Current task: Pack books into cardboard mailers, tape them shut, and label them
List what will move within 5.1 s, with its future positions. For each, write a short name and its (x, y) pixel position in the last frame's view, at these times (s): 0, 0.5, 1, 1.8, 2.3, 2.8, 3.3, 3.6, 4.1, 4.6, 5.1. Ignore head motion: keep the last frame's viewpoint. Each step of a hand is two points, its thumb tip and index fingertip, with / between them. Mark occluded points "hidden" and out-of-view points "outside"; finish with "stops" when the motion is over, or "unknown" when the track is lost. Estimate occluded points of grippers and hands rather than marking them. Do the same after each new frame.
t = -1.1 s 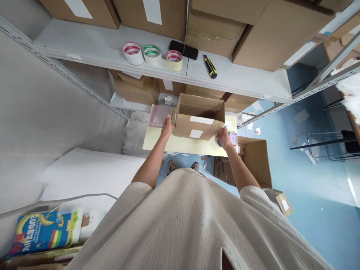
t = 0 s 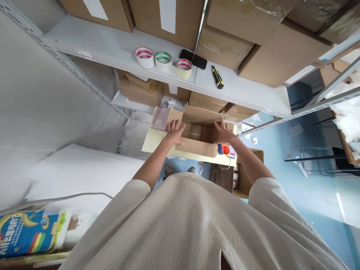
brown cardboard mailer box: (199, 133) (198, 128) (199, 129) (199, 130) (199, 127) (199, 131) (203, 129) (201, 129) (201, 126) (201, 126) (199, 128)
pink wrapped book: (161, 118) (161, 118) (164, 119) (165, 118) (148, 97) (202, 121) (195, 129) (195, 129) (195, 129) hidden hidden
left hand: (185, 146)/(185, 125) (184, 132)/(182, 120) (157, 120)/(152, 117) (163, 123)/(159, 122) (152, 107)/(146, 106) (195, 121)/(194, 117) (184, 112)/(185, 106) (177, 123)/(173, 113) (185, 126)/(183, 118) (190, 124)/(184, 116) (195, 129)/(196, 119)
right hand: (212, 145)/(214, 122) (215, 144)/(212, 122) (212, 144)/(212, 124) (213, 144)/(212, 124) (212, 144)/(211, 123) (211, 144)/(216, 122) (224, 131)/(232, 122) (223, 128)/(226, 124) (217, 116)/(221, 111) (214, 117)/(220, 109) (221, 127)/(218, 129)

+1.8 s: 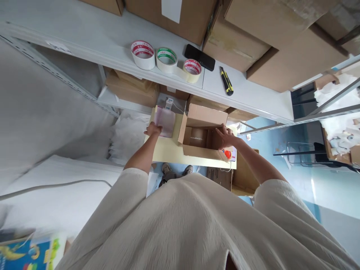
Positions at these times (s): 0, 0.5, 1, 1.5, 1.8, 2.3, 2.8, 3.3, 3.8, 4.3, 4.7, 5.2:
blue and orange tape dispenser: (227, 154) (227, 154) (227, 154) (227, 154) (227, 154) (227, 154) (227, 154) (227, 154) (226, 150) (236, 142) (222, 132) (217, 137)
pink wrapped book: (165, 121) (149, 104) (207, 128) (200, 136) (200, 136) (200, 136) hidden hidden hidden hidden hidden hidden
left hand: (163, 128)/(158, 126) (155, 116)/(147, 115) (201, 130)/(200, 125) (191, 121)/(191, 114) (181, 131)/(176, 120) (192, 137)/(188, 126) (196, 132)/(188, 123) (200, 136)/(201, 125) (197, 140)/(196, 128) (196, 140)/(196, 128) (197, 140)/(197, 129) (201, 128)/(201, 126)
right hand: (218, 151)/(216, 129) (216, 151)/(215, 128) (216, 151)/(221, 128) (230, 138)/(237, 128) (229, 136)/(231, 131) (222, 123)/(226, 116) (220, 124)/(226, 114) (226, 134)/(222, 135) (219, 153)/(220, 152) (237, 141)/(232, 143) (219, 143)/(224, 134) (213, 145)/(218, 136)

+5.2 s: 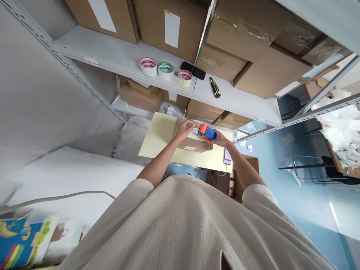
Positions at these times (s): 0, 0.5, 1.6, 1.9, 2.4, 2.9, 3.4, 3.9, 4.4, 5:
blue and orange tape dispenser: (207, 133) (202, 131) (202, 131) (202, 131) (202, 131) (210, 132) (231, 138) (221, 139) (218, 138) (216, 143)
left hand: (194, 125)/(194, 124) (184, 127)/(179, 121) (176, 129)/(172, 128) (174, 130)/(172, 126) (184, 134)/(184, 121) (185, 135)/(183, 122) (186, 136)/(184, 123) (185, 134)/(182, 122) stops
right hand: (205, 142)/(209, 134) (204, 140)/(207, 131) (206, 139)/(209, 132) (206, 138)/(209, 132) (205, 139)/(207, 131) (212, 141)/(214, 133) (234, 148)/(235, 141) (223, 149)/(222, 140) (224, 145)/(221, 137) (215, 150)/(218, 144)

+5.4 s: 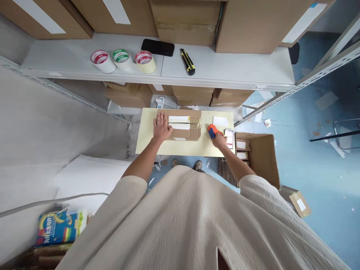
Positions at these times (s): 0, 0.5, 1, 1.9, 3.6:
brown cardboard mailer box: (179, 124) (180, 125) (178, 126) (173, 127) (170, 125)
blue and orange tape dispenser: (214, 133) (215, 137) (215, 137) (215, 137) (193, 119)
left hand: (170, 127)/(165, 114) (171, 130)/(166, 116) (171, 138)/(163, 121) (168, 131)/(163, 119) (173, 114)/(173, 113)
right hand: (214, 138)/(214, 135) (197, 127)/(201, 119) (196, 128)/(198, 126) (189, 122)/(200, 110) (191, 129)/(198, 122)

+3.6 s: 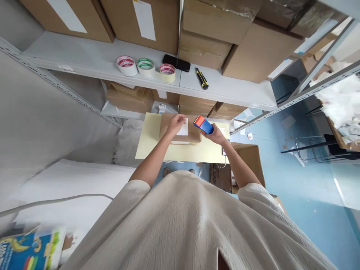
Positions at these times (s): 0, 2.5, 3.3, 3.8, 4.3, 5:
blue and orange tape dispenser: (204, 125) (206, 161) (205, 161) (211, 151) (210, 144) (210, 143)
right hand: (201, 134)/(206, 129) (202, 166)/(204, 166) (202, 167)/(203, 165) (209, 155)/(210, 156) (208, 146)/(209, 147) (210, 148)/(210, 148)

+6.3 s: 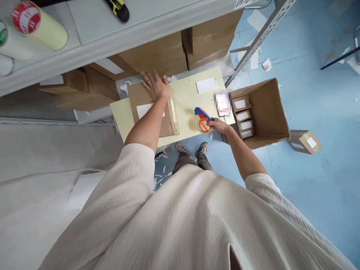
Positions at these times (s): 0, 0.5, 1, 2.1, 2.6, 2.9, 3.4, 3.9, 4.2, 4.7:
brown cardboard mailer box: (153, 110) (156, 107) (148, 105) (151, 107) (142, 117) stops
blue and orange tape dispenser: (204, 120) (202, 115) hidden (187, 132) (204, 114) (207, 89) outside outside outside outside
left hand: (192, 97)/(181, 91) (183, 130)/(188, 112) (181, 99)/(173, 86) (181, 100)/(175, 93) (163, 95)/(156, 89) (157, 102)/(156, 94) (142, 107)/(143, 99) (144, 114)/(139, 106) (131, 119)/(126, 111) (122, 114)/(115, 101)

